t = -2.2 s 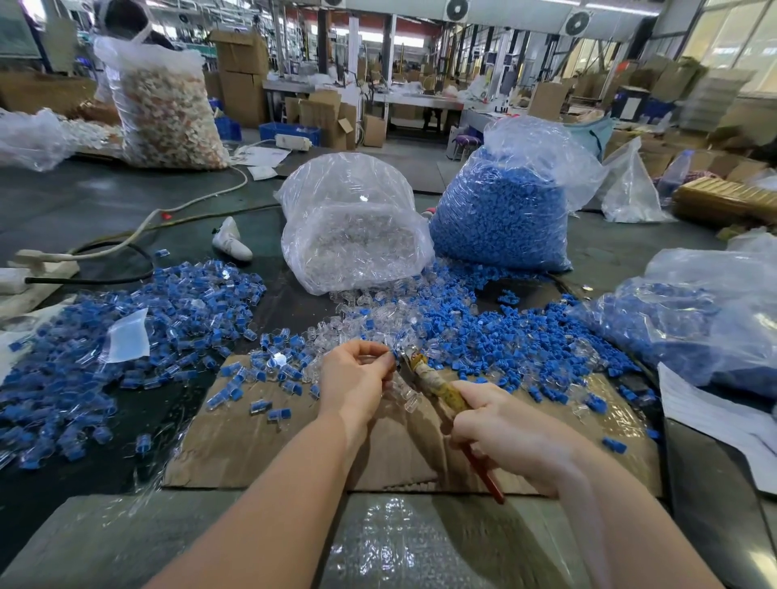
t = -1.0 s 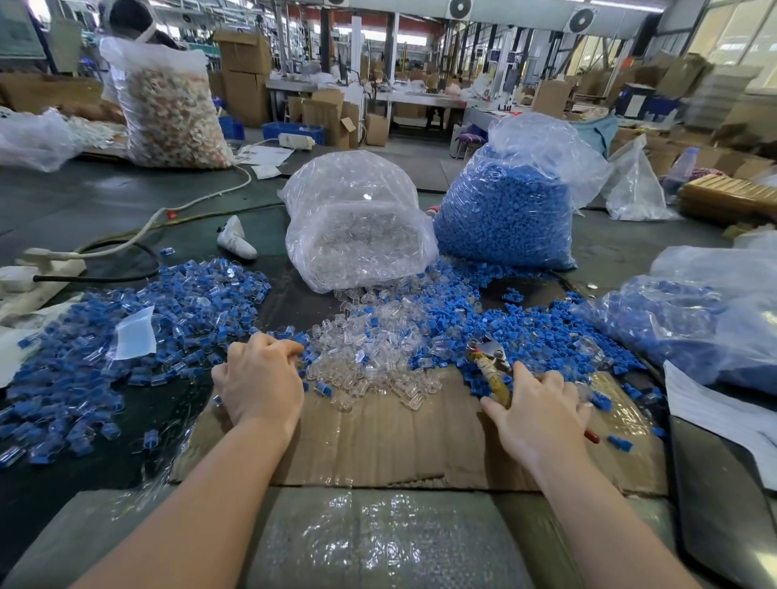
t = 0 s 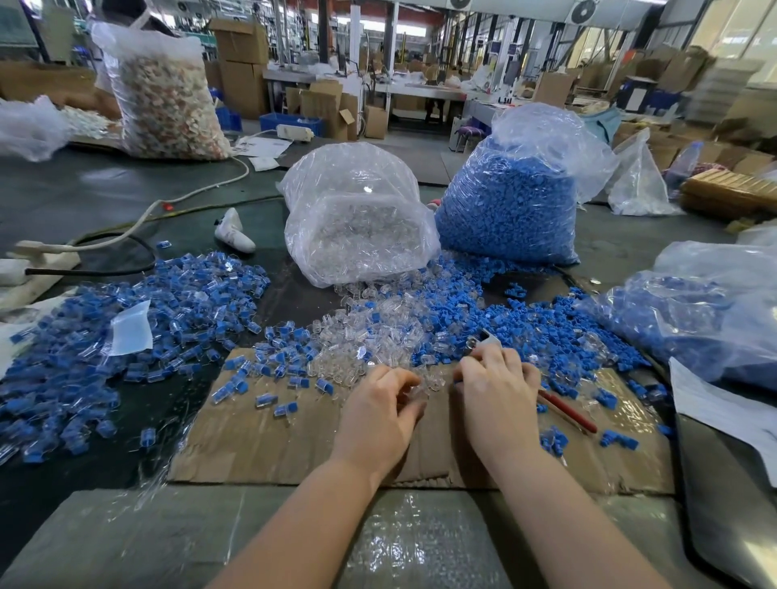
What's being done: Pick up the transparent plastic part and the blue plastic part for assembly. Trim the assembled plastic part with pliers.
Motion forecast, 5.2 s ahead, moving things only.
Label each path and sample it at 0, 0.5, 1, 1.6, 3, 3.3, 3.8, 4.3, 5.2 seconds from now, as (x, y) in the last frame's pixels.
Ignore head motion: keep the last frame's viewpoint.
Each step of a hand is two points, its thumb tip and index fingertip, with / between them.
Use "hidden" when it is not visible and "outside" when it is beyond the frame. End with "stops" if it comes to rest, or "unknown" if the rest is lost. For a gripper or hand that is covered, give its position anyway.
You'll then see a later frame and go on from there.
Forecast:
pliers with red and yellow handles: (546, 397) (546, 397) (546, 397) (546, 397) (507, 382) (472, 368) (454, 396) (460, 396) (512, 380)
transparent plastic part: (413, 391) (415, 383) (407, 383) (412, 387) (408, 383) (403, 356) (392, 348) (397, 349) hidden
blue plastic part: hidden (432, 380) (419, 385) (418, 389) (413, 384) (405, 356) (396, 348) (400, 351) hidden
left hand: (425, 393)/(423, 368) (408, 386)/(417, 372) (407, 388)/(413, 366) (411, 385)/(419, 378) (408, 382)/(410, 379) (400, 360)/(398, 354) (387, 354)/(385, 347) (390, 352)/(388, 346) (283, 344)/(292, 337)
right hand: (463, 371)/(454, 368) (441, 386)/(429, 370) (423, 389)/(426, 394) (414, 395)/(420, 383) (497, 382)/(530, 385) (459, 376)/(472, 401) (455, 427)/(442, 417) (457, 422)/(445, 419) (485, 387)/(520, 352)

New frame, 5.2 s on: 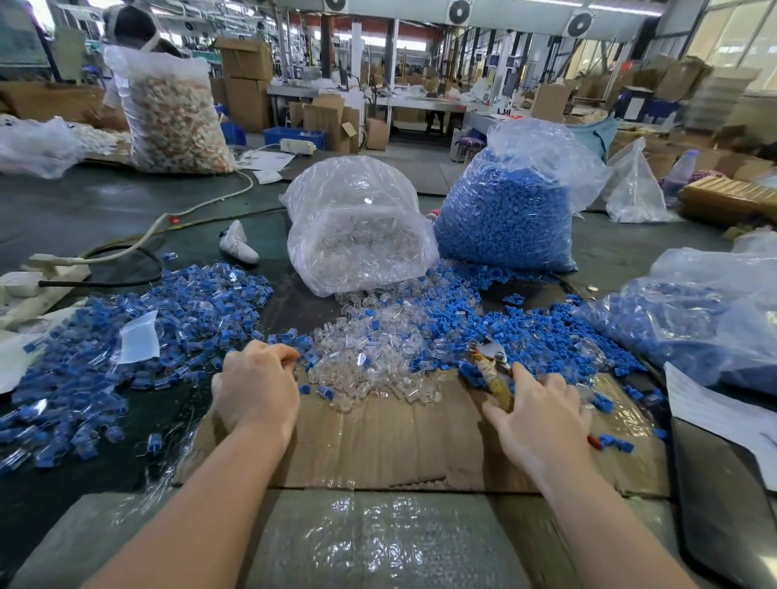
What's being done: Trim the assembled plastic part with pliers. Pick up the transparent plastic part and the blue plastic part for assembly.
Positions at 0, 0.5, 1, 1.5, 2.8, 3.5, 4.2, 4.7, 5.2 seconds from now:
pliers with red and yellow handles: (500, 383) (507, 380) (523, 413) stops
left hand: (285, 351)/(293, 345) (380, 370)/(385, 358) (426, 395)/(431, 368) (418, 393)/(418, 383) (413, 391)/(420, 391) (411, 390)/(422, 389) (413, 397)/(420, 392) stops
right hand: (481, 393)/(516, 358) (494, 386)/(535, 353) (485, 374)/(471, 373) (457, 382)/(448, 386) (427, 398)/(429, 405) (417, 412)/(412, 386) (409, 410)/(416, 393) stops

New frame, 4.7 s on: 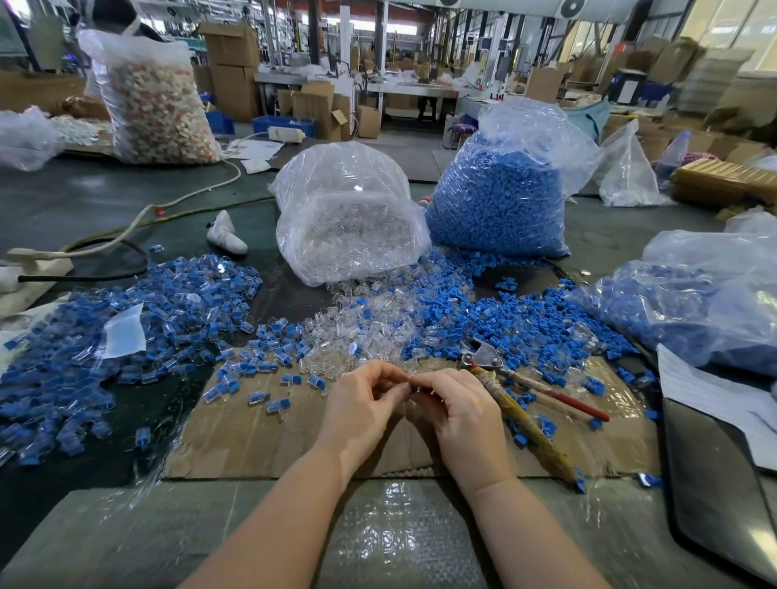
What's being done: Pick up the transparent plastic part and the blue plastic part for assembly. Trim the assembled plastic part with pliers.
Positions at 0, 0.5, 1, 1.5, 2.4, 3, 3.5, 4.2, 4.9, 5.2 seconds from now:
pliers with red and yellow handles: (516, 398) (516, 398) (516, 398) (516, 398) (500, 385) (433, 367) (429, 374) (436, 377) (490, 365) (496, 368)
transparent plastic part: (410, 387) (411, 388) (411, 388) (413, 388) (403, 372) (388, 337) (382, 337) (389, 339) hidden hidden
blue plastic part: (414, 389) (415, 388) (415, 389) (416, 389) (407, 374) (392, 336) (385, 337) (391, 339) hidden hidden
left hand: (408, 387)/(412, 380) (409, 387)/(413, 379) (409, 388)/(413, 381) (411, 387)/(416, 381) (403, 372)/(404, 368) (383, 338)/(384, 337) (372, 337)/(374, 338) (383, 336)/(387, 338) (289, 334)/(294, 325) (268, 338)/(271, 324)
right hand: (398, 398)/(407, 382) (398, 396)/(406, 380) (398, 401)/(407, 379) (404, 390)/(409, 380) (496, 394)/(532, 377) (426, 382)/(437, 396) (432, 405)/(426, 398) (432, 388)/(434, 396) (478, 372)/(508, 334) (485, 370)/(517, 339)

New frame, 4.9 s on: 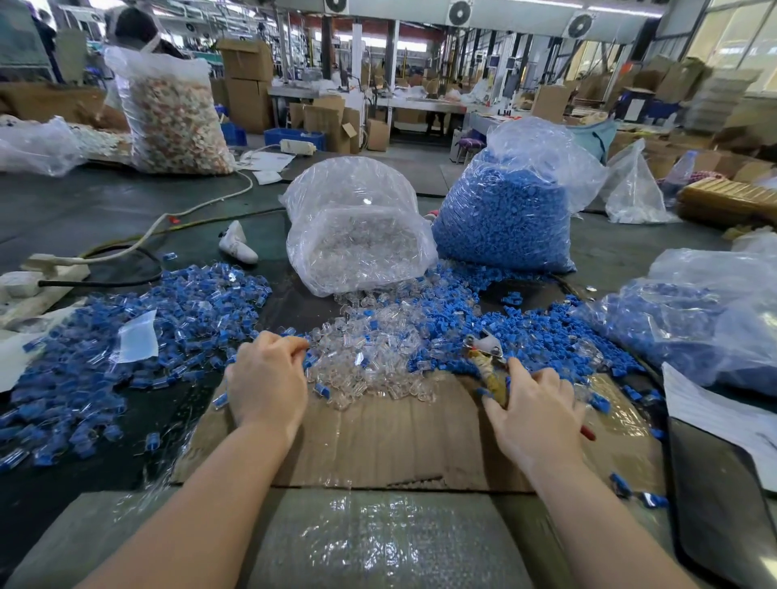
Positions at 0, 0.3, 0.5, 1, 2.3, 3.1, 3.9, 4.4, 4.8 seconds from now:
pliers with red and yellow handles: (495, 379) (501, 382) (499, 379) (517, 397) (517, 397) (517, 397) (517, 397) (517, 397) (498, 382)
blue plastic part: hidden hidden hidden (479, 394) (437, 393) (427, 396) stops
left hand: (298, 344)/(302, 335) (277, 347)/(280, 333) (326, 350)/(327, 336) (428, 386)/(428, 354) (424, 393)/(426, 385) (412, 387)/(418, 384) (415, 392)/(426, 388) stops
right hand: (483, 386)/(513, 349) (490, 384)/(522, 354) (490, 383)/(522, 352) (489, 398)/(482, 394) (440, 393)/(432, 382) (436, 398)/(435, 403) (421, 403)/(427, 404) (419, 410)/(420, 391) (483, 390)/(527, 372)

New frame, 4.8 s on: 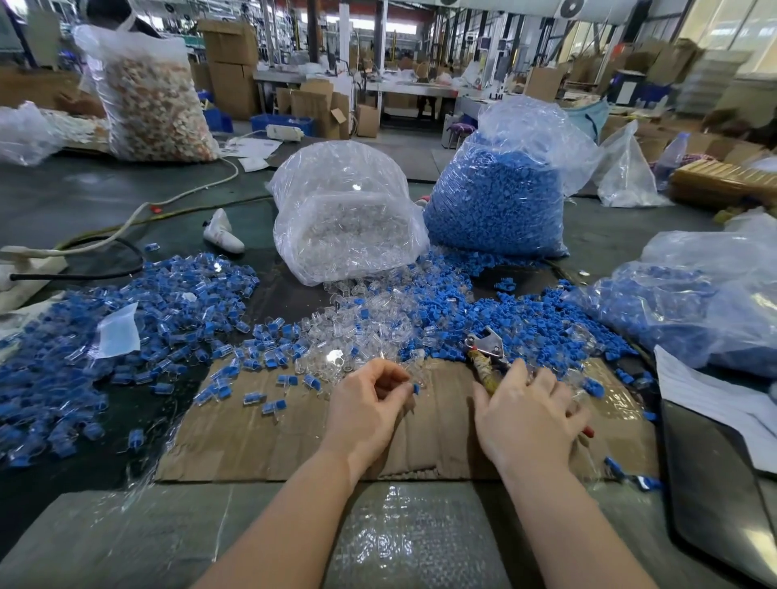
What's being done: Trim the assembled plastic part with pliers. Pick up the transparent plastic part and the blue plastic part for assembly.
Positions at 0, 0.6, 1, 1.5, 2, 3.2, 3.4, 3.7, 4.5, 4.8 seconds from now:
pliers with red and yellow handles: (492, 369) (464, 354) (442, 385) (441, 383) (447, 391) (475, 359) (509, 358) (529, 365) (533, 372) (533, 372)
transparent plastic part: (412, 386) (397, 356) (389, 346) (389, 346) (395, 351) hidden hidden hidden hidden hidden
blue plastic part: (415, 389) (400, 357) (393, 346) (393, 346) (398, 352) hidden hidden hidden hidden hidden
blue plastic part: hidden hidden hidden hidden hidden hidden hidden hidden (482, 366) (464, 366)
left hand: (411, 384)/(415, 380) (395, 363)/(394, 359) (386, 348)/(387, 346) (383, 346)/(385, 344) (390, 352)/(391, 348) (349, 339)/(355, 341) (309, 338)/(315, 328) (299, 350)/(303, 332) (413, 376)/(418, 341) (420, 379)/(419, 354)
right hand: (477, 378)/(521, 358) (465, 358)/(474, 383) (441, 413)/(441, 414) (447, 419)/(439, 411) (450, 407)/(442, 413) (475, 389)/(463, 382) (491, 369)/(519, 351) (506, 374)/(544, 356) (494, 363)/(479, 363) (475, 358)/(463, 362)

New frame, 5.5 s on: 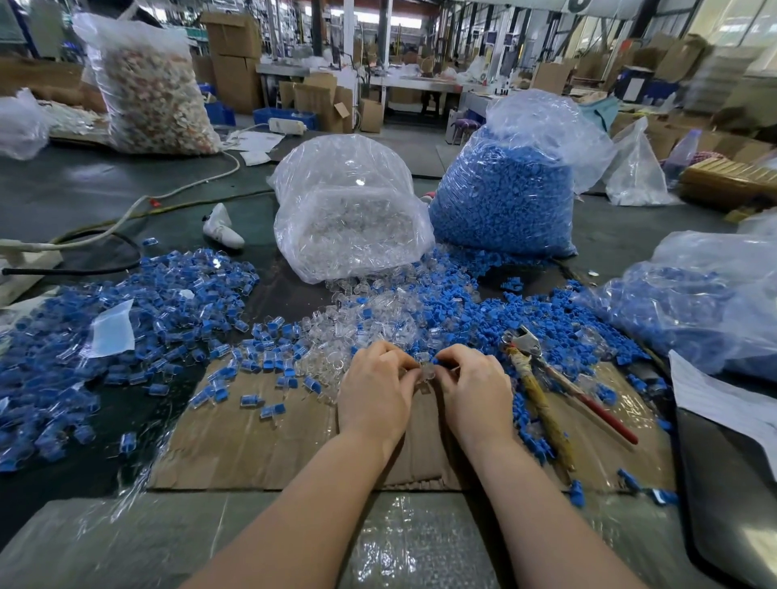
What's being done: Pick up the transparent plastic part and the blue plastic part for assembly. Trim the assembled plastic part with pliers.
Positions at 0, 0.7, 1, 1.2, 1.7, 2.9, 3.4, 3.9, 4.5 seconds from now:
pliers with red and yellow handles: (546, 387) (546, 387) (546, 387) (546, 387) (546, 387) (546, 387) (546, 387) (528, 366) (446, 376)
transparent plastic part: (420, 370) (416, 361) (415, 362) (417, 367) (409, 362) (417, 363) (416, 362) (415, 358) (404, 351)
blue plastic part: (436, 362) (435, 363) (436, 361) (435, 362) (426, 360) (421, 364) (421, 363) (420, 358) (409, 352)
left hand: (420, 358)/(417, 357) (412, 356)/(416, 344) (411, 358)/(414, 349) (415, 366)/(417, 356) (405, 358)/(414, 352) (414, 361)/(421, 354) (415, 360)/(419, 356) (414, 359)/(417, 352) (400, 353)/(403, 344)
right hand: (435, 358)/(435, 356) (432, 364)/(432, 353) (445, 367)/(434, 343) (449, 369)/(434, 344) (426, 366)/(429, 371) (420, 369)/(417, 355) (482, 349)/(497, 328) (526, 381)/(562, 383) (447, 404)/(444, 411)

